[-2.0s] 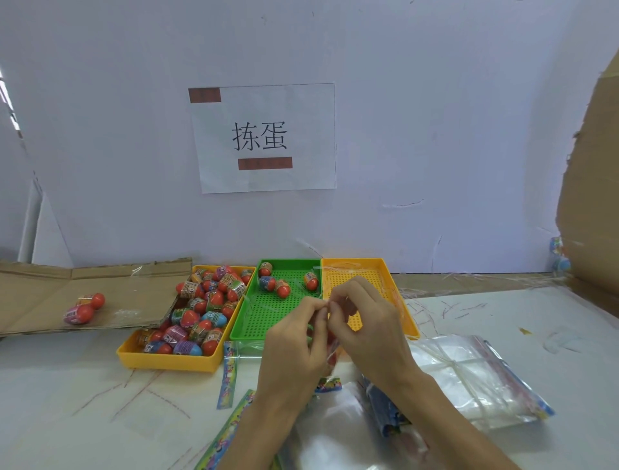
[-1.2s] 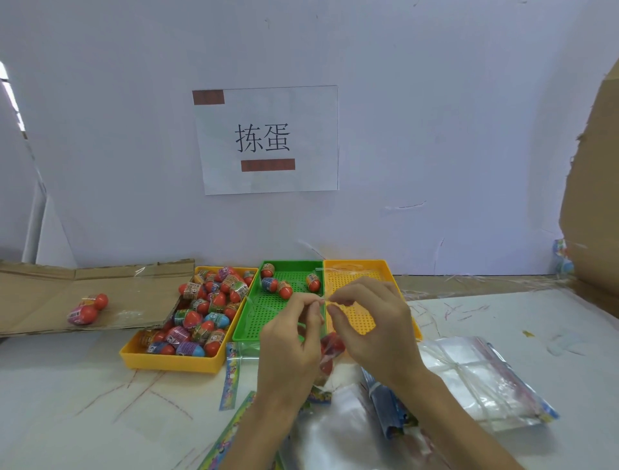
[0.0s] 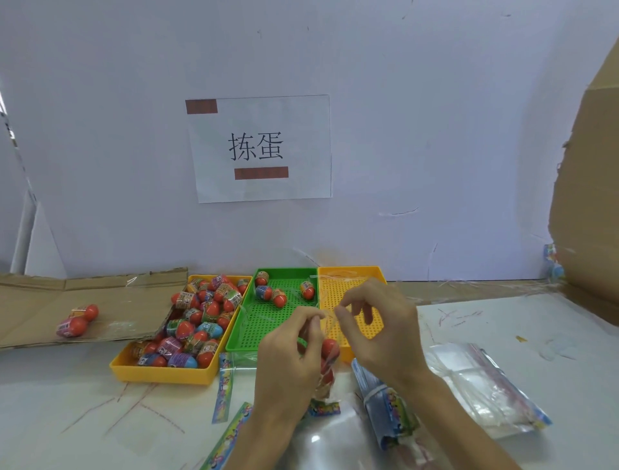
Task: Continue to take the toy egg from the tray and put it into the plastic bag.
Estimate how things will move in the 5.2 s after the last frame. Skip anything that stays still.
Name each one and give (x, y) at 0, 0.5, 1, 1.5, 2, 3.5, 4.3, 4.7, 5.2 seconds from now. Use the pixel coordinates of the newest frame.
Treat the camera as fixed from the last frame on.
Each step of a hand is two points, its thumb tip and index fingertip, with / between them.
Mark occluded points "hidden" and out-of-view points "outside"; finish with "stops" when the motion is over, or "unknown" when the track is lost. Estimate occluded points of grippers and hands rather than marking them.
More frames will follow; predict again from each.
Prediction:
left hand: (321, 317)/(331, 317) (318, 320)/(333, 314) (322, 320)/(336, 318) (294, 306)/(310, 306) (279, 308)/(295, 312) (313, 311)/(312, 301) (309, 312)/(310, 306) (317, 319)/(319, 309) (316, 321)/(317, 311)
right hand: (338, 304)/(343, 309) (324, 310)/(321, 310) (329, 311)/(328, 314) (331, 304)/(341, 278) (326, 308)/(334, 305) (319, 315)/(309, 313) (317, 318)/(306, 318) (323, 310)/(315, 311) (325, 316)/(316, 317)

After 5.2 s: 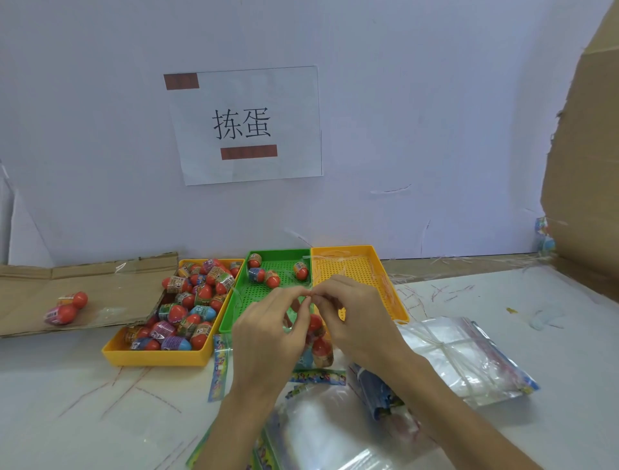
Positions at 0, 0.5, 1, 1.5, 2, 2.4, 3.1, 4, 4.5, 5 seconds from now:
clear plastic bag of toy eggs: (316, 339) (318, 342) (319, 342) (318, 342) (319, 342) (319, 341) (321, 343) (318, 318) (321, 321) (313, 313)
left hand: (308, 299)/(309, 290) (309, 300)/(308, 295) (311, 299)/(310, 294) (313, 297)/(311, 285) (307, 299)/(311, 292) (311, 297)/(311, 289) (313, 301)/(310, 297) (210, 286)/(217, 282) (261, 281)/(253, 247) (221, 255)/(228, 244)
right hand: (317, 295)/(308, 296) (315, 299)/(309, 302) (319, 297)/(310, 300) (319, 296)/(309, 297) (317, 298)/(306, 301) (323, 295)/(314, 299) (320, 300)/(310, 305) (344, 278)/(334, 285) stops

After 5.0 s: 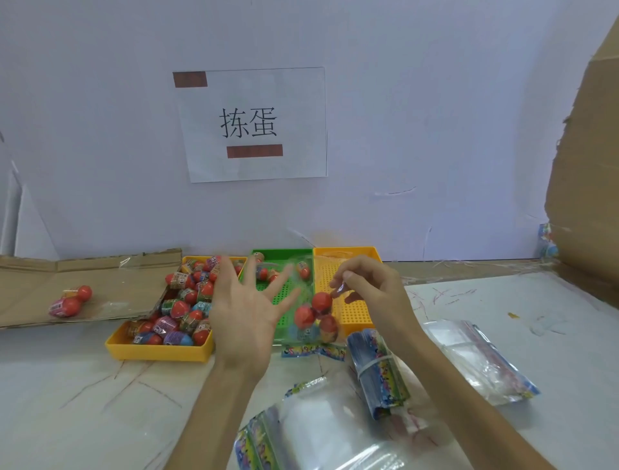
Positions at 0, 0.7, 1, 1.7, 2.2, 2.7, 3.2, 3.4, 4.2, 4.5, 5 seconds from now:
clear plastic bag of toy eggs: (315, 312) (339, 308) (339, 307) (336, 312) (342, 298) (344, 295) (312, 291) (312, 295) (322, 294) (323, 295) (329, 297)
thin clear peel-off strip: hidden (259, 280) (251, 279) (234, 276) hidden hidden hidden hidden hidden hidden hidden
left hand: (226, 252)/(232, 241) (240, 249)/(256, 247) (217, 270)/(215, 263) (270, 265)/(255, 256) (302, 268)/(310, 259) (322, 272)/(327, 273) (286, 267)/(288, 269) (284, 271)/(288, 275) (286, 272)/(295, 284) (289, 273)/(323, 273) (295, 275)/(324, 266)
right hand: (345, 274)/(338, 280) (361, 261)/(353, 265) (359, 262)/(352, 267) (352, 266)/(345, 270) (367, 257)/(357, 258) (369, 253)/(357, 252) (346, 259)/(339, 257) (330, 271)/(327, 275) (345, 273)/(348, 279) (344, 273)/(352, 279) (349, 275)/(357, 274)

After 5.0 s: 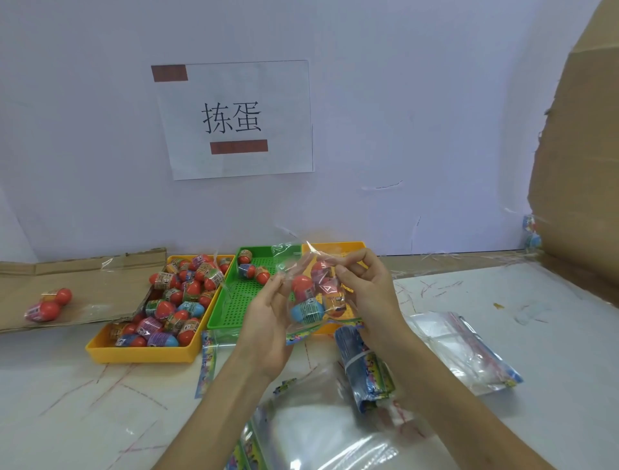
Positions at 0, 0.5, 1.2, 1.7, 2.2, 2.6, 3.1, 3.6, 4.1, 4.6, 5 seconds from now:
clear plastic bag of toy eggs: (315, 293) (315, 300) (312, 309) (297, 309) (294, 302) (303, 298) (302, 319) (294, 321) (308, 309) (311, 306) (298, 286)
left hand: (281, 272)/(309, 261) (304, 271)/(325, 267) (314, 289)/(319, 271) (299, 283)/(298, 276) (285, 273)/(285, 271) (295, 278)/(287, 279) (308, 297)/(312, 290) (300, 299)/(307, 280) (285, 275)/(298, 271) (294, 297)/(291, 281) (282, 266)/(286, 257)
right hand: (336, 270)/(343, 269) (334, 276)/(330, 256) (327, 266)/(322, 259) (318, 282)/(304, 279) (320, 291)/(307, 299) (348, 281)/(339, 297) (299, 287)/(292, 282) (292, 297)/(283, 293) (299, 299)/(292, 300) (306, 294)/(300, 303) (301, 290)/(288, 277)

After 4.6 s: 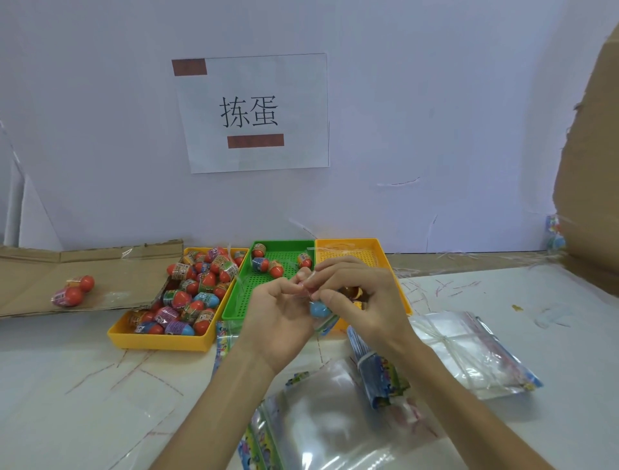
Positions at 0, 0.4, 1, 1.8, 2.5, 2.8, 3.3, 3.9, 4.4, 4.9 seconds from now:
clear plastic bag of toy eggs: (325, 300) (313, 280) (325, 269) (327, 286) (330, 272) (310, 276) (315, 283) (312, 272) (316, 272) (319, 271)
left hand: (309, 290)/(306, 275) (297, 260)/(302, 251) (313, 270)/(321, 252) (308, 266)/(305, 267) (274, 251)/(300, 253) (297, 266)/(301, 256) (302, 269)/(289, 280) (293, 266)/(302, 267) (290, 266)/(305, 262) (293, 270)/(309, 261)
right hand: (321, 289)/(315, 296) (316, 284)/(303, 271) (325, 273)/(319, 256) (340, 263)/(324, 259) (329, 272)/(328, 258) (336, 304)/(308, 293) (333, 266)/(335, 273) (340, 260)/(329, 266) (346, 255)/(326, 267) (345, 258)/(337, 263)

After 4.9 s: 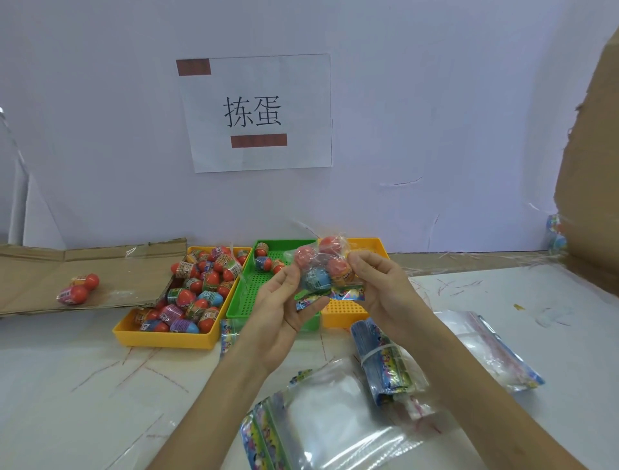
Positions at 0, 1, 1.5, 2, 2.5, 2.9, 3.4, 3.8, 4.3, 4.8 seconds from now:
clear plastic bag of toy eggs: (323, 269) (330, 276) (333, 281) (321, 291) (318, 291) (322, 296) (324, 297) (324, 302) (330, 323) (325, 284)
left hand: (298, 269)/(313, 260) (297, 283)/(307, 270) (309, 272)/(313, 266) (298, 267)/(301, 269) (293, 265)/(291, 263) (304, 273)/(298, 263) (304, 272)/(304, 265) (312, 276)/(319, 281) (322, 283)/(318, 269) (318, 284)/(315, 270)
right hand: (349, 256)/(342, 261) (336, 268)/(339, 251) (329, 283)/(333, 267) (337, 263)/(332, 266) (337, 257)/(328, 264) (327, 271)/(331, 276) (332, 276)/(339, 264) (330, 281)/(333, 265) (341, 303)/(325, 293) (352, 285)/(342, 255)

